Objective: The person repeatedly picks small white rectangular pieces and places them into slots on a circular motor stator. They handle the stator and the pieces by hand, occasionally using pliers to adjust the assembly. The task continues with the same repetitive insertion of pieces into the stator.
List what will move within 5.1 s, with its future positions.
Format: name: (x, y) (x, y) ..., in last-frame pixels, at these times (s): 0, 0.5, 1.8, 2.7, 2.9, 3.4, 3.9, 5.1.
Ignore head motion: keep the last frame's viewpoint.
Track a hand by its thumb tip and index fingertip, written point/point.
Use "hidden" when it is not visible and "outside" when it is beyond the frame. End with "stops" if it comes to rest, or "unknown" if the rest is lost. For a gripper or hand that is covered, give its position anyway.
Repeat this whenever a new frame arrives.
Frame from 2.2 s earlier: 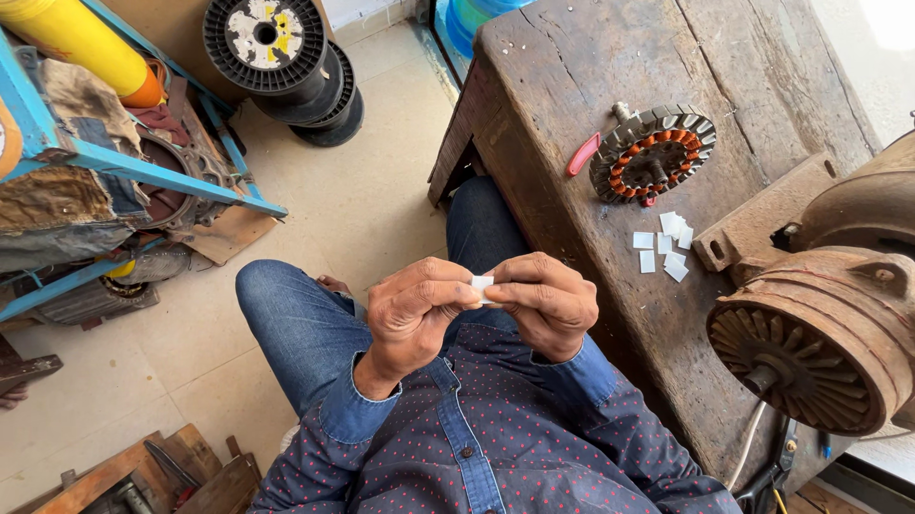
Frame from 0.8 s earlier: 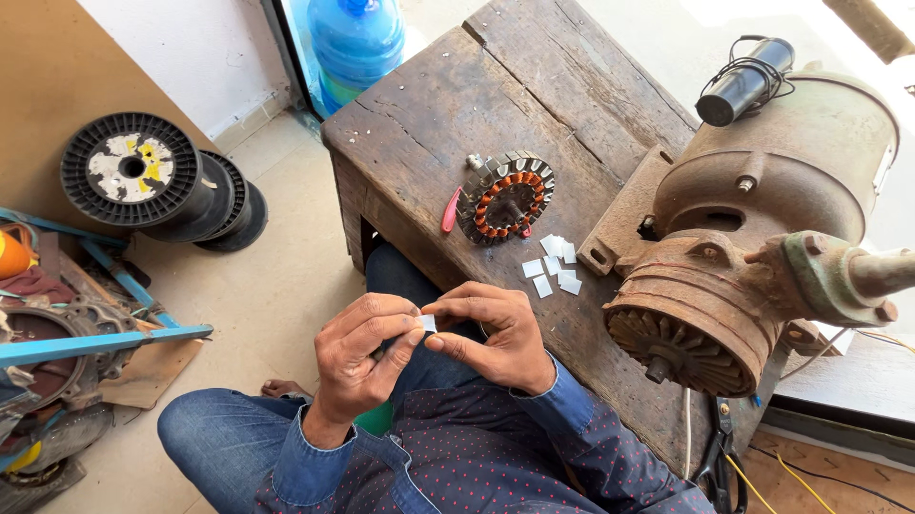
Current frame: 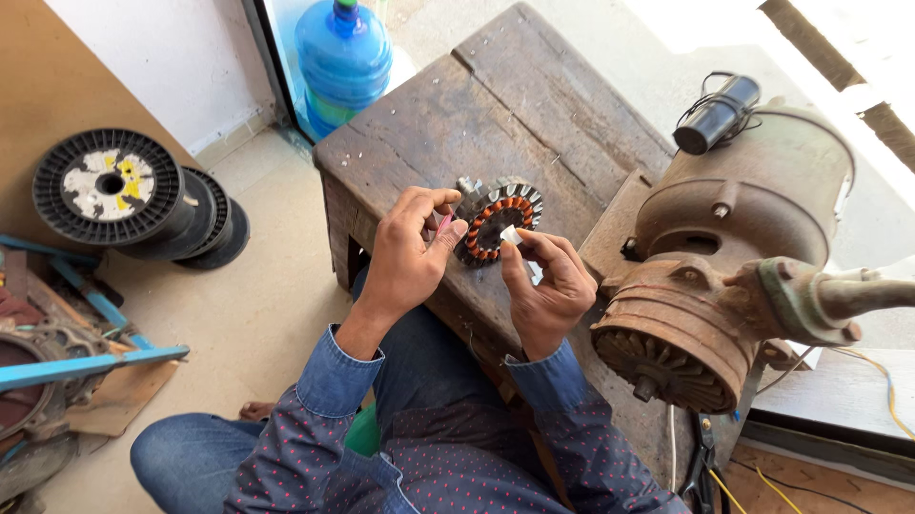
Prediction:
motor stator with orange windings and shaft: (497, 221) (503, 225) (504, 232) (513, 244) (513, 250) (513, 264) stops
left hand: (460, 224)/(453, 198) (475, 237)/(475, 219) (482, 248)/(485, 221) (487, 255)/(495, 232) (483, 255)/(497, 233) (500, 277)/(503, 244) (495, 290)/(494, 260) (509, 300)/(517, 262)
right hand: (508, 242)/(522, 227) (497, 230)/(511, 225) (494, 246)/(506, 234) (511, 256)/(529, 223) (509, 263)/(533, 230) (510, 275)/(534, 249) (507, 290)/(529, 268) (514, 299)/(526, 275)

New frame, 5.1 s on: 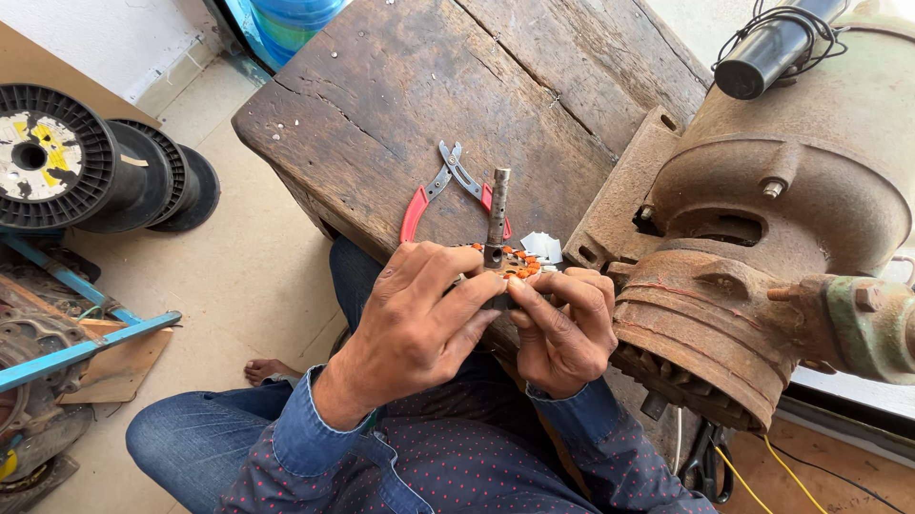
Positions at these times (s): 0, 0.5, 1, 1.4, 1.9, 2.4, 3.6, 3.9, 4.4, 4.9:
motor stator with orange windings and shaft: (493, 276) (489, 273) (490, 276) (489, 275) (491, 273) (487, 240) (479, 213) (477, 201) stops
small white insulation piece: hidden hidden hidden hidden hidden hidden (514, 277) (514, 277) (511, 278) (483, 302)
left hand: (494, 315)/(501, 275) (475, 309)/(468, 284) (475, 310)/(466, 290) (478, 306)/(466, 285) (477, 292)/(470, 259) (482, 261)/(476, 231) (471, 201)/(454, 182) (471, 185)/(450, 163) (422, 259)/(386, 218) (399, 353)/(384, 324)
right hand: (501, 305)/(515, 279) (496, 318)/(519, 286) (490, 314)/(511, 297) (493, 310)/(514, 290) (498, 288)/(523, 263) (505, 260)/(525, 218) (498, 317)/(506, 295) (504, 294)/(529, 256) (502, 282)/(521, 259) (483, 296)/(495, 289)

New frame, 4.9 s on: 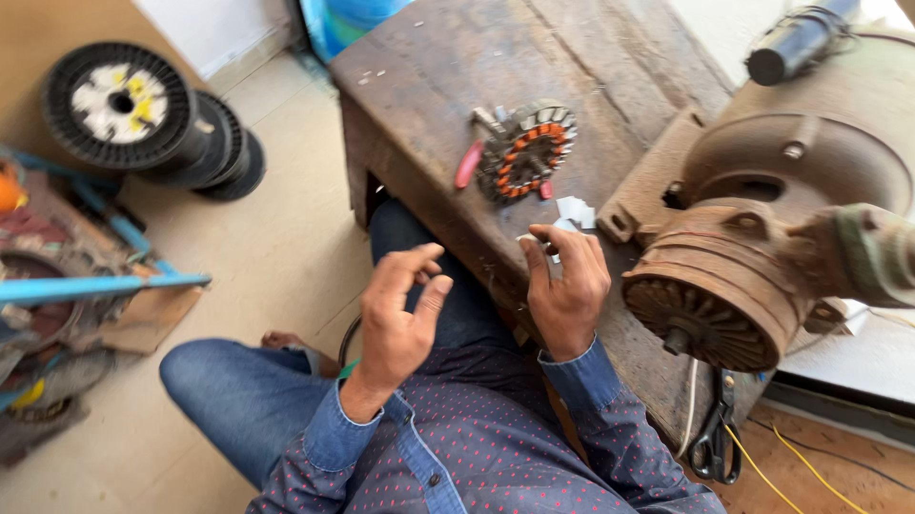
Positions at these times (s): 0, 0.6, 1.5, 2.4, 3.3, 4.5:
small white insulation piece: (526, 238) (340, 309) (338, 325) (349, 343) (384, 332) (423, 292)
left hand: (446, 275)/(436, 246) (324, 317)/(326, 313) (343, 341)/(336, 336) (355, 357)/(340, 355) (383, 336)/(377, 333) (420, 302)/(414, 292)
right hand: (524, 239)/(536, 231) (368, 310)/(363, 285) (362, 338)/(354, 321) (375, 340)/(366, 330) (396, 344)/(396, 327) (431, 306)/(430, 283)

